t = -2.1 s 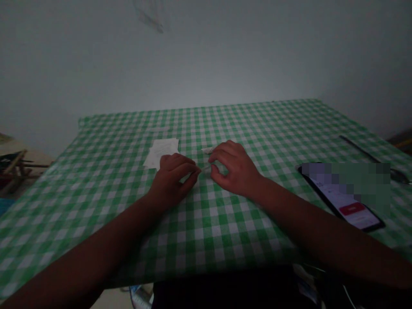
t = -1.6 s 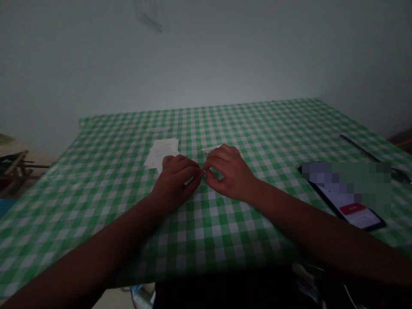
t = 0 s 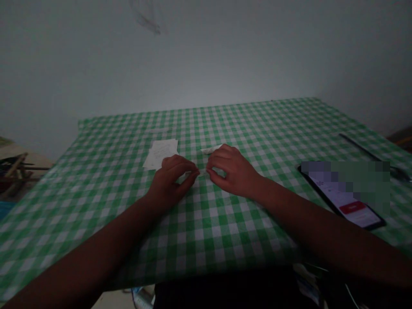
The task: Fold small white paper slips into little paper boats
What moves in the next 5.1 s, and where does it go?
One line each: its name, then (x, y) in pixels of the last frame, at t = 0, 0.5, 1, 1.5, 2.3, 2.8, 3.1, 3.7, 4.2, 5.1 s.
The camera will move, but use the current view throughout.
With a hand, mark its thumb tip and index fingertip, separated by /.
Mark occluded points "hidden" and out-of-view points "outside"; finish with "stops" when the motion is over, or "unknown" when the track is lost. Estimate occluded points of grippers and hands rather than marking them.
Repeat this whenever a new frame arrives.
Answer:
left hand: (197, 174)/(197, 173) (195, 178)/(195, 178) (187, 172)/(189, 170) (195, 177)/(197, 177) (195, 177)/(196, 177) (196, 176)/(198, 177) (198, 178)/(199, 179) (187, 171)/(188, 170) (198, 176)/(198, 179) (198, 173)/(198, 176)
right hand: (210, 171)/(209, 173) (203, 179)/(205, 180) (211, 169)/(212, 172) (206, 178)/(208, 179) (207, 173)/(209, 176) (207, 176)/(208, 177) (205, 178)/(206, 179) (211, 168)/(213, 172) (204, 178)/(206, 180) (210, 172)/(204, 169)

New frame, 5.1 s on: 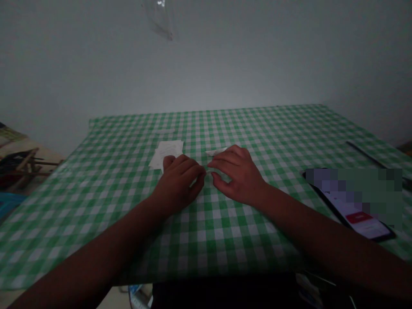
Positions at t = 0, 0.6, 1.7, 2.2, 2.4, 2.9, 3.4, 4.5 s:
small folded white paper slip: (209, 171) (213, 167) (207, 173) (208, 179) (207, 179) (209, 182) (208, 183) (210, 186)
left hand: (203, 175)/(203, 177) (199, 174)/(199, 176) (200, 182)/(202, 181) (199, 179)/(201, 178) (198, 178)/(199, 177) (201, 182)/(201, 176) stops
right hand: (215, 173)/(209, 170) (229, 159)/(226, 160) (216, 171)/(215, 173) (211, 176)/(208, 177) (213, 178)/(206, 178) (210, 175)/(208, 178) stops

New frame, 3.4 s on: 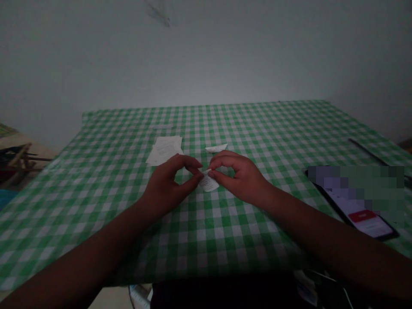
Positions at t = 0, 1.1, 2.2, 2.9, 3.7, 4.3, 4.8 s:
small folded white paper slip: (209, 181) (210, 184) (213, 179) (217, 193) (214, 179) (213, 172) (214, 176)
left hand: (201, 176)/(200, 167) (203, 177)/(201, 169) (197, 173)/(198, 171) (198, 187)/(200, 188) (194, 184)/(200, 185) (203, 178)/(202, 176) (202, 177)/(201, 179)
right hand: (210, 173)/(209, 174) (211, 173)/(211, 175) (215, 165)/(217, 170) (212, 177)/(213, 180) (217, 165)/(216, 169) (210, 173)/(209, 177) (210, 171)/(212, 175)

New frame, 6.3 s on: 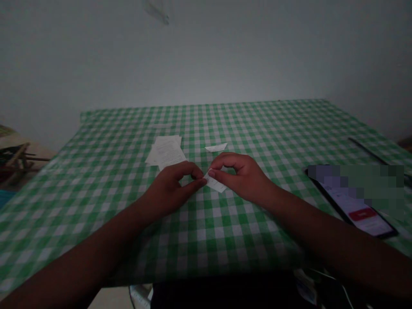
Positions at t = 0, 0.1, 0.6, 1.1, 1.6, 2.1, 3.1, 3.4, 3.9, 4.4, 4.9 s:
small folded white paper slip: (216, 181) (216, 181) (215, 180) (215, 179) (215, 180) (213, 180) (210, 174) (209, 168) (209, 169) (209, 170) (207, 172)
left hand: (205, 179)/(202, 184) (206, 180)/(203, 184) (205, 179)/(202, 182) (203, 177)/(200, 182) (200, 177)/(200, 174) (204, 175)/(202, 178) (202, 178)/(204, 179) (196, 168)/(194, 170) (198, 164)/(195, 168) (200, 167)/(198, 163) (201, 175)/(200, 176)
right hand: (210, 173)/(210, 176) (210, 174)/(212, 177) (213, 171)/(213, 174) (214, 168)/(215, 172) (213, 170)/(213, 174) (212, 172)/(211, 176) (219, 172)/(217, 175) (226, 162)/(225, 163) (217, 159)/(217, 163) (213, 165)/(219, 171) (214, 171)/(209, 168)

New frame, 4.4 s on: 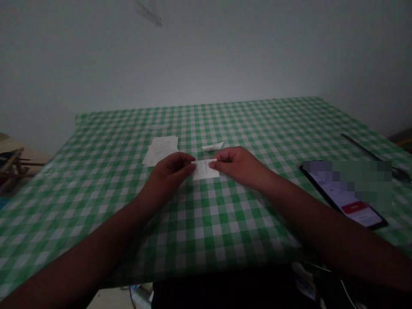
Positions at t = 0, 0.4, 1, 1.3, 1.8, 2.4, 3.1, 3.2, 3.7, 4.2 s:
left hand: (196, 166)/(195, 162) (197, 174)/(197, 176) (201, 176)/(202, 178) (200, 176)/(200, 179) (198, 176)/(199, 178) (199, 177)/(201, 178) (201, 178)/(202, 178) (201, 178)/(202, 178) (195, 174)/(197, 175) (200, 178)/(201, 179)
right hand: (209, 164)/(215, 170) (210, 170)/(205, 167) (208, 173)/(205, 174) (212, 169)/(211, 171) (212, 170)/(208, 168) (210, 170)/(210, 172) (207, 173)/(207, 174) (207, 173)/(208, 175) (221, 159)/(219, 159) (210, 172)/(209, 174)

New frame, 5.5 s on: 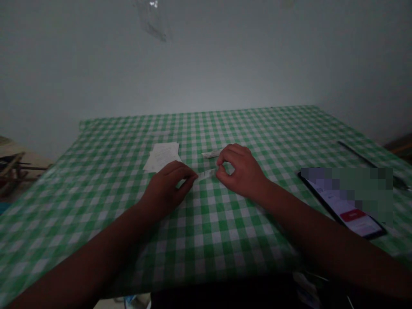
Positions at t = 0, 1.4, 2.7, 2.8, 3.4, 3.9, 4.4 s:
left hand: (194, 178)/(195, 179) (200, 182)/(201, 183) (194, 180)/(198, 180) (193, 179)/(197, 179) (198, 183)/(203, 183) (196, 180)/(201, 180) (194, 177)/(196, 178)
right hand: (221, 168)/(219, 168) (209, 179)/(207, 180) (223, 166)/(222, 169) (226, 162)/(224, 164) (210, 178)/(208, 181) (212, 175)/(209, 174) (220, 167)/(218, 170)

